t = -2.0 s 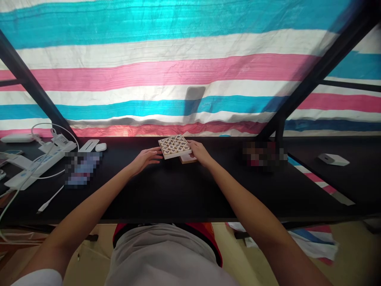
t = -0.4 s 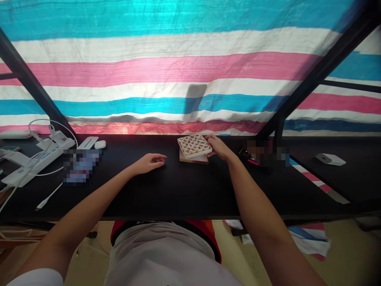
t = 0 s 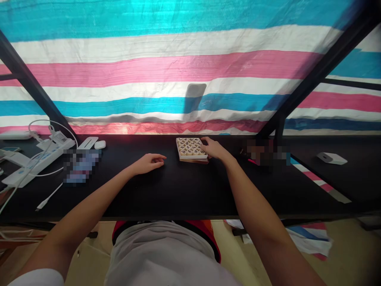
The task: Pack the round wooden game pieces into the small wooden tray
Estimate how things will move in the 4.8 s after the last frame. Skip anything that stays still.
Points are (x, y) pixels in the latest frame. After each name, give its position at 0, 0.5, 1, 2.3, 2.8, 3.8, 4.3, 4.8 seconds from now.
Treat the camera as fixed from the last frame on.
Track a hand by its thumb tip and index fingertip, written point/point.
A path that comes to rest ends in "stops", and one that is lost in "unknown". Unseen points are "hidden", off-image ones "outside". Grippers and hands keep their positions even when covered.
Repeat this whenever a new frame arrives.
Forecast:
small wooden tray of round game pieces: (191, 148) (189, 149) (176, 153) (174, 163) stops
flat brown box lid: (193, 160) (192, 161) (178, 166) (174, 176) hidden hidden hidden hidden
right hand: (201, 147)/(200, 141) (199, 150)/(196, 144) (188, 152)/(184, 144) (181, 154)/(175, 152) (185, 156)/(177, 153) (182, 152)/(181, 151) (180, 161)/(178, 156) (180, 158)/(179, 155)

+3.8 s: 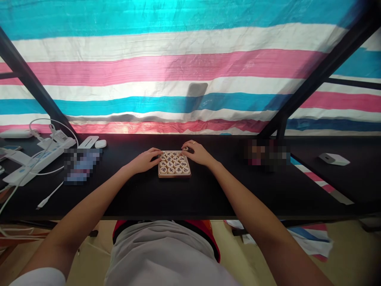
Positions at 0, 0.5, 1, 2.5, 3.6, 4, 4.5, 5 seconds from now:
round wooden game piece: (185, 149) hidden hidden (173, 147) stops
round wooden game piece: hidden hidden hidden hidden (187, 147) (182, 148) (179, 147) hidden
right hand: (183, 152)/(181, 151) (180, 161)/(179, 156) (181, 158)/(179, 154) (181, 164)/(178, 157) (189, 152)/(187, 148) (186, 153)/(181, 148) (182, 151)/(178, 150) (180, 156)/(174, 154)

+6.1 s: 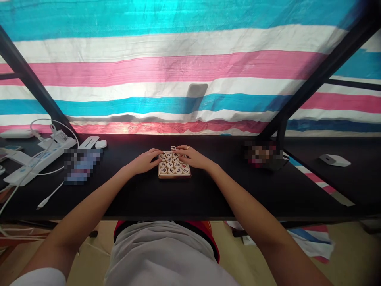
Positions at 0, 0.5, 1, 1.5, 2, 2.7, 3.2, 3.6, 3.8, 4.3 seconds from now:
round wooden game piece: (180, 156) (186, 145) (185, 150) hidden hidden hidden hidden hidden hidden hidden
round wooden game piece: hidden hidden hidden hidden hidden (178, 155) (182, 147) (184, 149) hidden hidden
right hand: (180, 157)/(173, 153) (186, 149)/(186, 146) (187, 153)/(182, 150) (184, 150)/(180, 151) (178, 158)/(175, 155) (178, 158)/(173, 154) (181, 151)/(180, 147) (187, 152)/(184, 151) (187, 152)/(180, 152) (177, 159)/(176, 155)

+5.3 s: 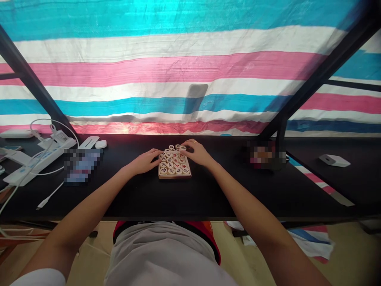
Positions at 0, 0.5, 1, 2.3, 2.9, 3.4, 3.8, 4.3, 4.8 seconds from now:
round wooden game piece: hidden hidden hidden hidden hidden hidden hidden (175, 158) (182, 148)
right hand: (182, 152)/(180, 148) (187, 154)/(183, 148) (186, 151)/(180, 151) (180, 154)/(179, 152) (187, 153)/(182, 152) (184, 150)/(180, 149) (176, 159)/(168, 158) (176, 160)/(174, 160) (183, 150)/(182, 147)

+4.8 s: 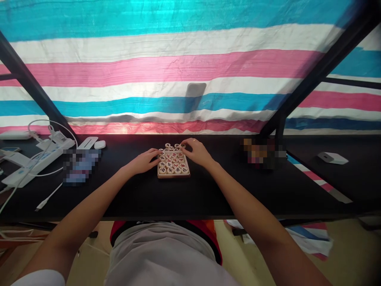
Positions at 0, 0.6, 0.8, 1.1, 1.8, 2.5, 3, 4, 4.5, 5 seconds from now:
right hand: (182, 149)/(181, 147) (186, 153)/(187, 152) (186, 152)/(183, 152) (185, 152)/(181, 151) (182, 150)/(178, 151) stops

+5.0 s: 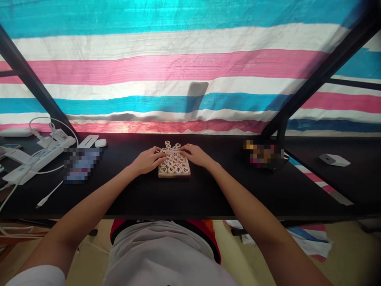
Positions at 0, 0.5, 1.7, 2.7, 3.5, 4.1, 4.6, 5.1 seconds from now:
left hand: (165, 158)/(167, 156) (164, 161)/(168, 156) (152, 152)/(155, 150) (152, 155)/(153, 155) (153, 156)/(155, 153) (160, 157)/(163, 155) (165, 169)/(167, 165) (163, 166)/(170, 165)

